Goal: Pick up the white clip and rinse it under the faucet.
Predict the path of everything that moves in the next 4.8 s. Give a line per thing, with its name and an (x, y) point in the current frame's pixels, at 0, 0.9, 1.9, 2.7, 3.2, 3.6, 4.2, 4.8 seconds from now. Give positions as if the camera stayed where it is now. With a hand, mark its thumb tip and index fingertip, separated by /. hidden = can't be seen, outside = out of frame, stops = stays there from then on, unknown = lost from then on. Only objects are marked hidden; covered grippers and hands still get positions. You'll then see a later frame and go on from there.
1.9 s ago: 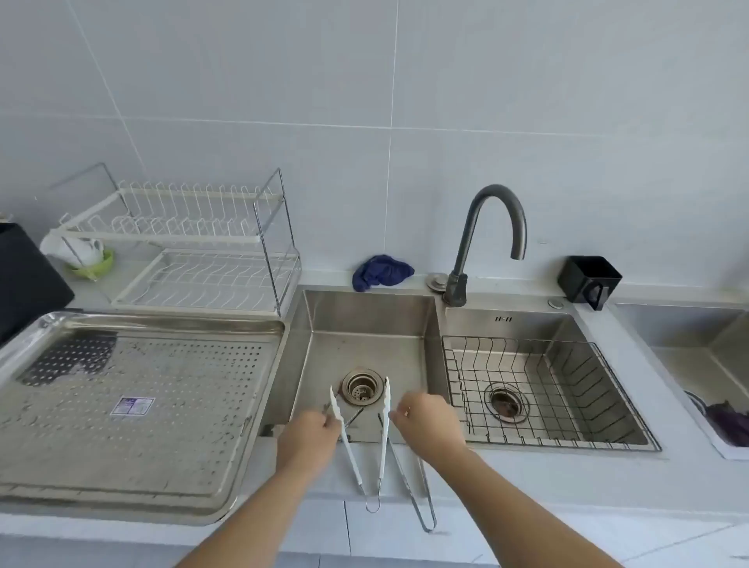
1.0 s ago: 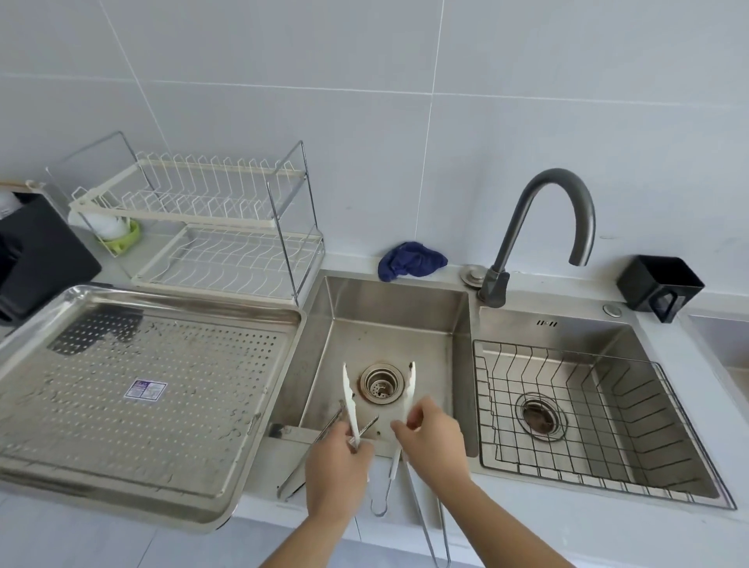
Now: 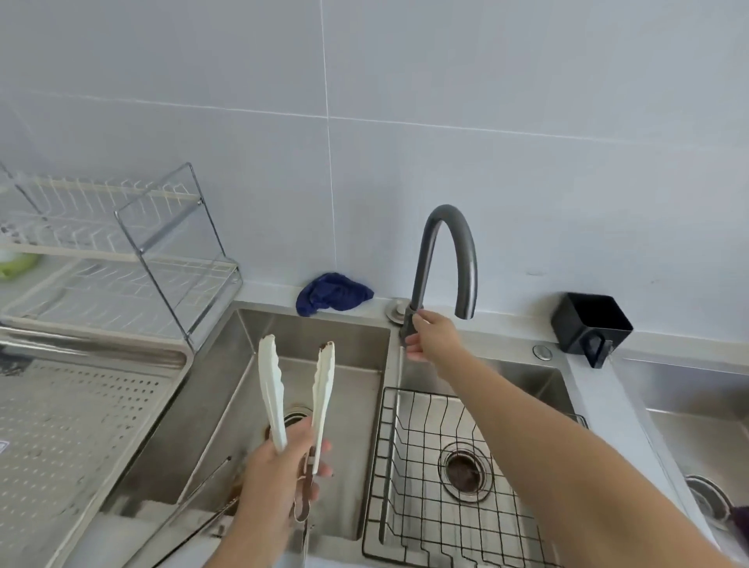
white plastic tongs: (298, 422) (317, 416) (359, 426) (392, 424) (394, 411) (400, 408) (404, 407) (398, 404)
left hand: (316, 428)/(322, 423) (331, 429)/(335, 419) (364, 455)/(370, 438) (384, 455)/(399, 450) (389, 442)/(385, 461) (396, 436)/(388, 457) (396, 424)/(383, 450) (379, 428)/(369, 446)
right hand: (417, 317)/(415, 312) (413, 321)/(405, 330) (425, 384)/(409, 390) (422, 382)/(411, 388) (428, 389)/(419, 393) (430, 386)/(419, 386) (440, 399)/(426, 394) (428, 401)/(414, 394)

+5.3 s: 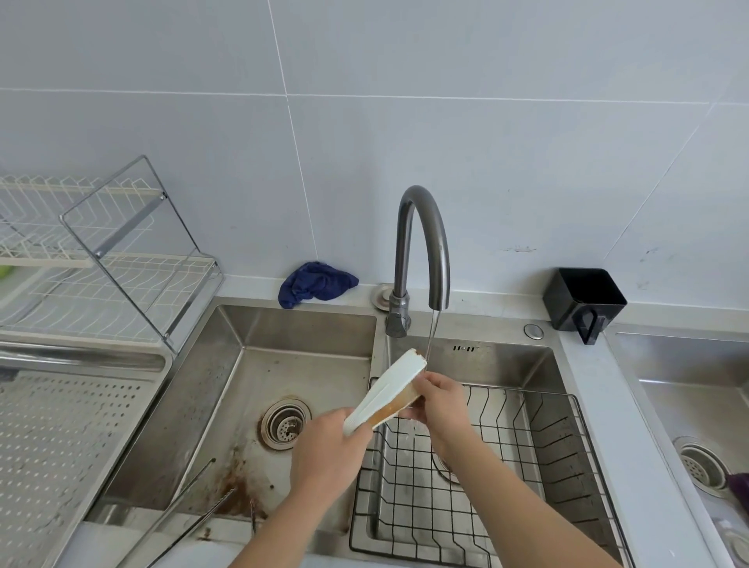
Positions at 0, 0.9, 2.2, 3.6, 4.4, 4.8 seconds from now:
white plastic tongs: (384, 398) (383, 407) (393, 416) (394, 398) (409, 413) (406, 416)
left hand: (361, 426)/(359, 446) (359, 435)/(361, 407) (376, 445)/(372, 430) (393, 406)/(405, 422) (398, 399)/(405, 424) (399, 391)/(414, 407)
right hand: (413, 385)/(404, 385) (405, 388)/(393, 383) (418, 386)/(405, 390) (433, 334)/(417, 359) (442, 331)/(421, 359) (420, 362)/(412, 371)

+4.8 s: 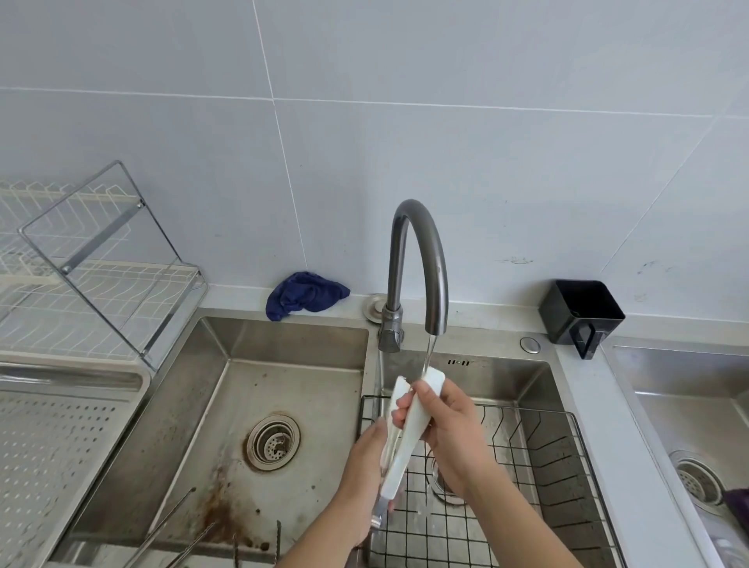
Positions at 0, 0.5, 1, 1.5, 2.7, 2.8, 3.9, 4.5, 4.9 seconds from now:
white plastic tongs: (400, 443) (377, 434) (381, 429) (382, 422) (384, 410) (390, 408) (379, 426) (399, 420) (409, 416)
left hand: (393, 416)/(408, 431) (389, 469)/(389, 429) (382, 485)/(391, 469) (380, 475)/(389, 456) (381, 423)/(374, 448) (388, 420)/(389, 435) (393, 447)/(391, 455) (409, 409)/(400, 408) (415, 395)/(416, 386)
right hand: (415, 385)/(406, 394) (437, 400)/(429, 401) (414, 400)/(403, 408) (415, 399)/(405, 400) (406, 410)/(416, 387) (423, 395)/(428, 377) (420, 353)/(405, 374) (439, 341)/(418, 369) (412, 335)/(401, 357)

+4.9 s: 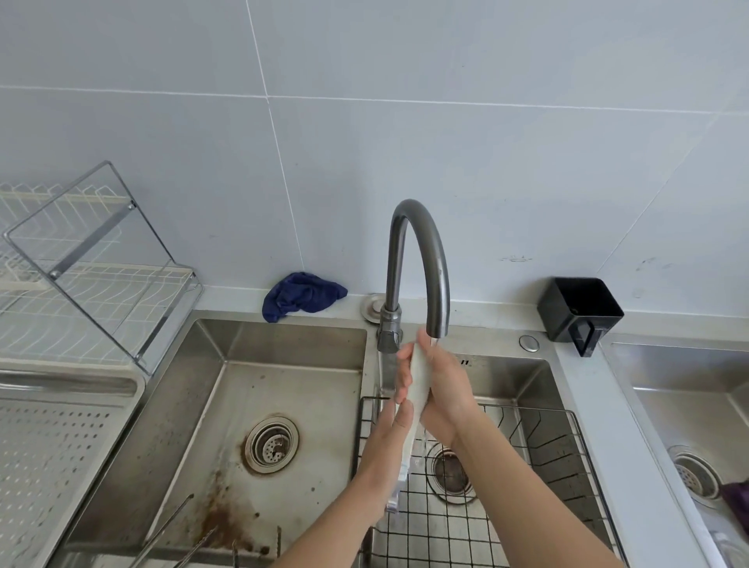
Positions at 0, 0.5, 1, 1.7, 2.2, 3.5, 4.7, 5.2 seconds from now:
white plastic tongs: (410, 419) (413, 394) (424, 405) (438, 414) (443, 444) (436, 437) (455, 443) (442, 435)
left hand: (416, 398)/(416, 387) (414, 376)/(428, 412) (403, 368)/(438, 418) (437, 409)/(453, 433) (419, 388)/(427, 393) (405, 375)/(420, 388) (405, 392)/(418, 397) (400, 380)/(410, 384)
right hand: (412, 336)/(401, 360) (401, 378)/(397, 356) (419, 379)/(423, 385) (419, 416)/(419, 397) (429, 435)/(426, 429) (421, 472)/(424, 458) (433, 425)/(433, 438) (439, 402)/(443, 379)

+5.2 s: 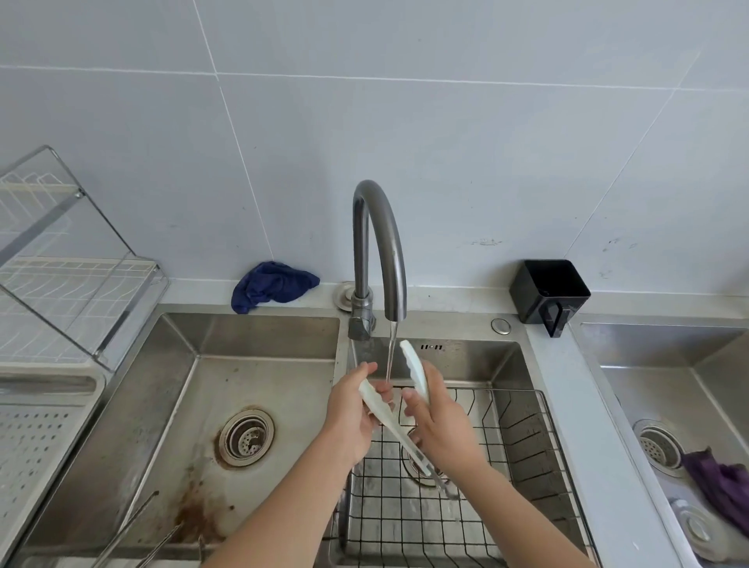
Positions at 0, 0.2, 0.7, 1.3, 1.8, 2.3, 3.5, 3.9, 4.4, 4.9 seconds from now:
white plastic tongs: (411, 419) (395, 423) (390, 437) (408, 446) (418, 445) (420, 419) (367, 368) (373, 392) (370, 401) (358, 357)
left hand: (369, 367)/(380, 371) (362, 362)/(371, 361) (362, 372)/(379, 375) (373, 380)/(383, 399) (375, 372)/(386, 389) (377, 357)/(383, 364) (362, 473)/(356, 432) (359, 474)/(354, 438) (359, 476)/(356, 447) (358, 473)/(358, 453)
right hand: (406, 387)/(411, 364) (389, 383)/(387, 390) (381, 401)/(372, 412) (422, 392)/(377, 423) (400, 428)/(391, 431) (406, 414)/(401, 422) (379, 343)/(348, 362) (364, 407)/(384, 387) (362, 426)/(381, 387) (343, 362)/(366, 348)

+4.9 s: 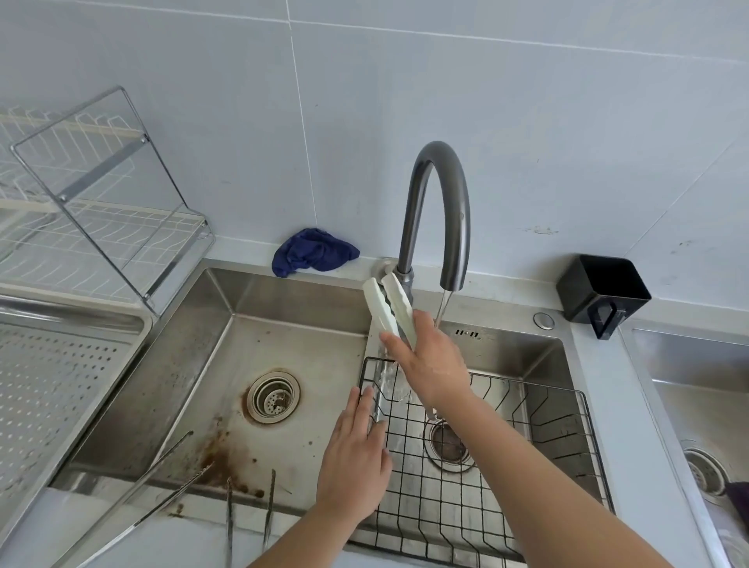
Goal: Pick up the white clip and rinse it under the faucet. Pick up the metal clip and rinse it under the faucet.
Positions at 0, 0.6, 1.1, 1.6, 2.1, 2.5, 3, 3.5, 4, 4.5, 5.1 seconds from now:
white plastic tongs: (399, 328) (425, 411) (426, 408) (484, 453) (487, 467) (496, 478) (503, 477) stops
metal tongs: (247, 533) (247, 533) (247, 533) (247, 533) (247, 533) (247, 533) (247, 533) outside outside outside (339, 359)
left hand: (383, 445)/(384, 426) (383, 450)/(385, 428) (382, 451)/(384, 431) (383, 457)/(380, 424) (379, 457)/(379, 424) (386, 449)/(385, 410) (295, 494)/(285, 457) (272, 553)/(227, 531) (282, 518)/(245, 487) (350, 432)/(361, 439) (388, 405)/(406, 394)
right hand: (383, 331)/(405, 322) (408, 420)/(428, 391) (410, 410)/(424, 388) (460, 460)/(499, 420) (461, 469)/(514, 435) (446, 469)/(465, 439) (395, 480)/(408, 463) (397, 480)/(408, 461) (398, 480)/(409, 463) (394, 423)/(385, 427) (404, 376)/(394, 391)

